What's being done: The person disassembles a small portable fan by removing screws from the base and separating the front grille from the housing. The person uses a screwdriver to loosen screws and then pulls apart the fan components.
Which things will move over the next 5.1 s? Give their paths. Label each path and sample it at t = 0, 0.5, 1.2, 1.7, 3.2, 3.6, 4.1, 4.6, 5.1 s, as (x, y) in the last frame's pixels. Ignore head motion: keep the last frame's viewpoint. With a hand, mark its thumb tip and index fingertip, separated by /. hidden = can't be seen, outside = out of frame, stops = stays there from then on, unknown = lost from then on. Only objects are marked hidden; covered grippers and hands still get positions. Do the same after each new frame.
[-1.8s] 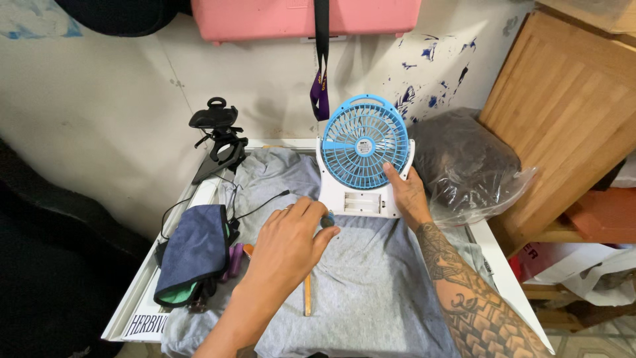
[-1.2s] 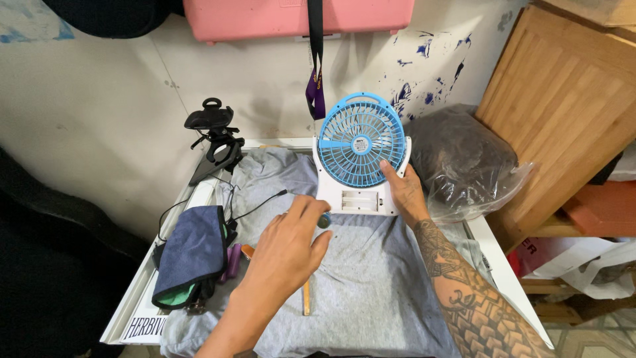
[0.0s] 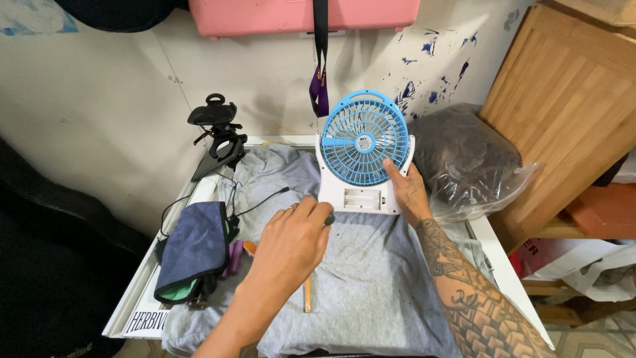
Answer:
screwdriver with dark teal handle: (329, 219) (328, 219) (327, 219) (326, 221) (386, 224) (401, 229) (413, 228) (416, 227) (419, 226)
left hand: (325, 230)/(324, 215) (331, 231)/(337, 216) (330, 229)/(331, 211) (323, 228)/(332, 208) (389, 234)/(390, 213) (399, 238)/(403, 219) (410, 234)/(417, 215) (417, 235)/(424, 217) (418, 235)/(420, 216)

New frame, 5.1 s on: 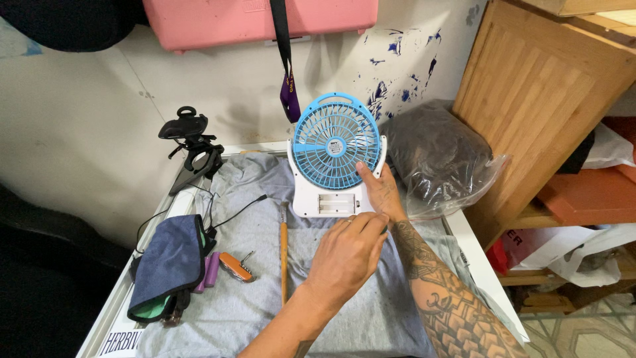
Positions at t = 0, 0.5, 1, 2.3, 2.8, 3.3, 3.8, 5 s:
left hand: (384, 239)/(385, 219) (389, 238)/(376, 229) (375, 244)/(387, 223) (370, 245)/(384, 222) (380, 246)/(389, 226) (379, 248)/(390, 228) (385, 249)/(391, 224) (387, 246)/(380, 230)

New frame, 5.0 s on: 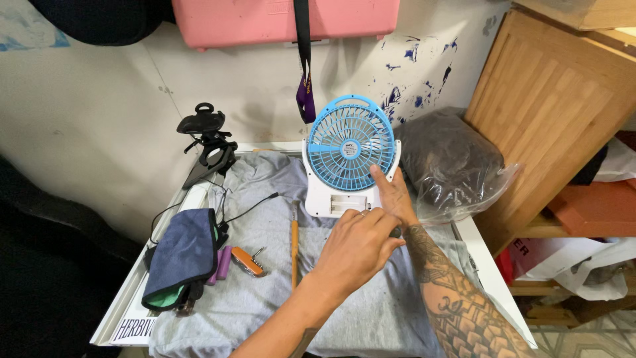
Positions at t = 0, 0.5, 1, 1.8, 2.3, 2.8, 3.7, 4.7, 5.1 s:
screwdriver with dark teal handle: (396, 232) (382, 234) (382, 234) (385, 239) (386, 236) (388, 240) stops
left hand: (401, 245)/(395, 229) (390, 243)/(378, 230) (388, 242)/(382, 227) (390, 248)/(386, 233) (391, 247)/(384, 232) (398, 252)/(384, 235) (394, 257)/(383, 238) (393, 254)/(381, 241) (388, 255)/(382, 247)

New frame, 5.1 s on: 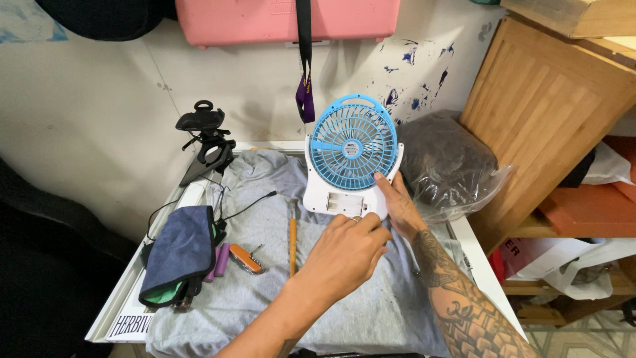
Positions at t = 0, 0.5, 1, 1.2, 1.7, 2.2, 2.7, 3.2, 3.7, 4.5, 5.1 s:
screwdriver with dark teal handle: (382, 240) (381, 240) (380, 240) (379, 241) (366, 242) (366, 242) (372, 241) (376, 240) (381, 240) (382, 246) (382, 245)
left hand: (384, 254)/(379, 246) (384, 262)/(388, 244) (385, 260)/(378, 235) (384, 256)/(376, 240) (427, 254)/(393, 259) unknown

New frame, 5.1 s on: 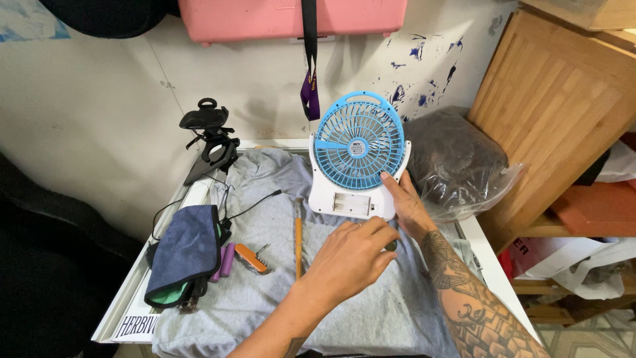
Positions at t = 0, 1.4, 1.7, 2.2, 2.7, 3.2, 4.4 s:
blue and white portable fan: (358, 158) (357, 171) (354, 171) (353, 196) (352, 218) (360, 203) (366, 185)
screwdriver with dark teal handle: (391, 245) (367, 261) (357, 265) (349, 268) (332, 267) (323, 263) (311, 256)
left hand: (395, 256)/(397, 239) (372, 279)/(369, 257) (361, 283)/(359, 262) (353, 286)/(351, 265) (335, 280)/(330, 263) (325, 277)/(320, 260) (314, 266)/(307, 250)
right hand: (384, 175)/(383, 164) (381, 193)/(385, 168) (381, 196)/(390, 164) (378, 217)/(388, 180) (379, 231)/(381, 190) (402, 213)/(396, 174) (391, 198)/(397, 170)

